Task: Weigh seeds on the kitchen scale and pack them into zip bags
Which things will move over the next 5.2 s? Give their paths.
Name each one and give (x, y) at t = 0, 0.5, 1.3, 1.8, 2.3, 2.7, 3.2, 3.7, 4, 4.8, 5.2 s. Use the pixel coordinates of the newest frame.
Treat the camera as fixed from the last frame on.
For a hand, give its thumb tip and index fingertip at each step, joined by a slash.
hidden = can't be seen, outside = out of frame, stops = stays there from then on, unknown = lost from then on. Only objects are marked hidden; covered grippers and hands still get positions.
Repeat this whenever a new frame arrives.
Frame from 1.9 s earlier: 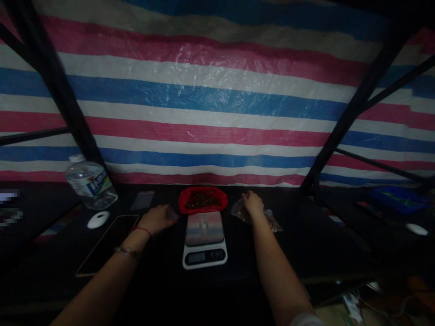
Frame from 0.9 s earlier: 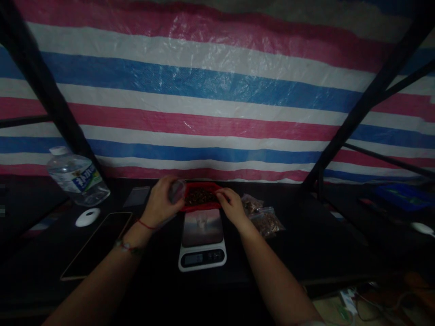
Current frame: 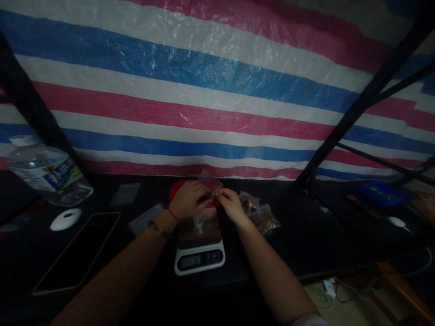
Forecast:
clear zip bag: (209, 184) (208, 195) (208, 196) (205, 199) (176, 178) (174, 190) stops
small clear cup: (198, 223) (198, 223) (198, 223) (198, 223) (198, 223) (198, 223) (198, 223) (198, 223) (198, 223) (197, 188) (207, 192)
left hand: (211, 202)/(211, 196) (208, 201)/(206, 203) (211, 202)/(212, 200) (207, 206)/(215, 186) (183, 182)/(177, 170) (183, 195)/(176, 180) (180, 194)/(177, 182) (180, 194)/(178, 184) (181, 193)/(178, 183) (180, 196)/(175, 191) (179, 195)/(176, 192)
right hand: (216, 195)/(215, 200) (210, 203)/(210, 209) (215, 200)/(205, 196) (207, 202)/(205, 195) (216, 196)/(209, 193) (203, 194)/(195, 194) (188, 205)/(188, 196) (191, 203)/(186, 199) (193, 198)/(190, 196) (197, 193)/(189, 189) (210, 194)/(204, 191)

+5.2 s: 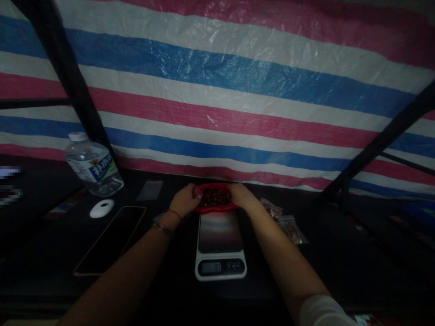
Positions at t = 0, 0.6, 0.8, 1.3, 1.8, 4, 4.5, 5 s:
small clear cup: (227, 195) (217, 197) (215, 197) (217, 195) (220, 189) (221, 222) stops
left hand: (200, 196)/(197, 192) (205, 197)/(203, 190) (205, 196)/(204, 189) (203, 194)/(202, 187) (205, 194)/(199, 182) unknown
right hand: (230, 197)/(224, 193) (219, 203)/(212, 201) (216, 203)/(208, 197) (216, 201)/(209, 191) (218, 196)/(214, 183) (229, 184)/(224, 181) (226, 194)/(222, 188) (231, 194)/(228, 189)

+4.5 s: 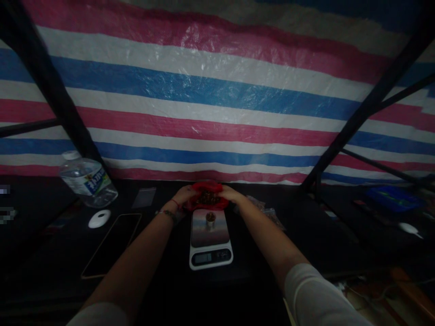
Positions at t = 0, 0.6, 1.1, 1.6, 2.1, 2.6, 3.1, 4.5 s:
clear zip bag: hidden hidden hidden (189, 194) (215, 197) (214, 193) (209, 201) (179, 200)
right hand: (214, 195)/(211, 190) (219, 194)/(216, 190) (218, 203)/(214, 197) (229, 193)/(224, 192) (219, 201)/(213, 200) (222, 199)/(218, 196) (212, 206)/(210, 195) (210, 199)/(206, 199)

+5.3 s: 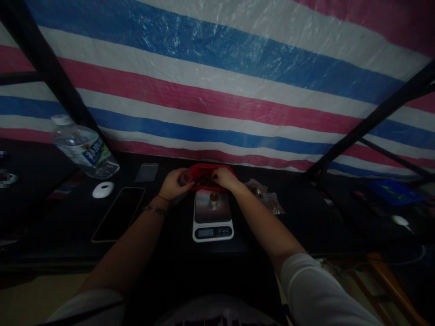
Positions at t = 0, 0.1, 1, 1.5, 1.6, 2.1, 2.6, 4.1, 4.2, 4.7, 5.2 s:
right hand: (214, 179)/(210, 179) (214, 179)/(211, 179) (214, 199)/(211, 199) (221, 196)/(214, 193) (221, 195)/(214, 194) (226, 185)/(221, 183) (217, 197)/(215, 194) (219, 181)/(213, 181) (214, 179)/(209, 179) stops

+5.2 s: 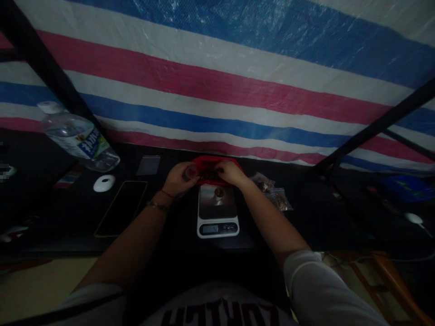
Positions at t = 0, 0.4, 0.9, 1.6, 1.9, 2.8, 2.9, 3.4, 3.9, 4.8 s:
clear zip bag: (190, 172) (190, 173) (190, 172) (192, 172) (201, 177) (193, 172) (194, 174) (195, 177) (194, 182) (202, 179)
left hand: (198, 178)/(194, 165) (198, 177)/(195, 165) (198, 177)/(194, 165) (201, 179)/(197, 165) (207, 183)/(205, 169) (198, 176)/(198, 168) (199, 178)/(200, 172) (200, 181)/(199, 178) (196, 187)/(200, 185) (212, 190)/(211, 169)
right hand: (220, 172)/(213, 171) (226, 188)/(219, 187) (223, 194)/(218, 193) (233, 173)/(225, 170) (209, 179)/(202, 182) (237, 177)/(227, 175) (236, 180)/(227, 178) (235, 182)/(229, 183) (236, 184)/(232, 188) (219, 206)/(216, 181)

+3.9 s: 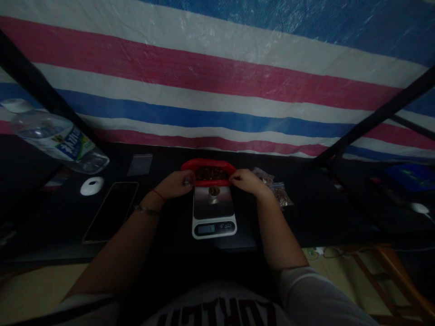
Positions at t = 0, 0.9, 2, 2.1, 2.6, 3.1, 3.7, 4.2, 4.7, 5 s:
clear zip bag: (188, 180) (196, 178) (205, 186) (205, 186) (206, 185) (201, 183) (161, 162) (169, 163) (177, 166) (176, 166)
small clear cup: (214, 194) (214, 193) (222, 181) (221, 181) (217, 184) (208, 179) (218, 201) stops
left hand: (190, 186)/(194, 184) (207, 188)/(205, 166) (212, 195)/(210, 177) (213, 195)/(211, 177) (215, 195)/(211, 179) (212, 190)/(206, 173) (175, 161)/(171, 153) (179, 161)/(175, 158) (187, 166)/(184, 166) (186, 166)/(184, 166)
right hand: (233, 181)/(229, 185) (215, 206)/(210, 179) (219, 190)/(218, 175) (219, 190)/(217, 175) (215, 192)/(215, 179) (208, 187)/(203, 168) (213, 209)/(209, 192) (207, 172)/(199, 172) (201, 178)/(200, 172) (202, 180)/(199, 174)

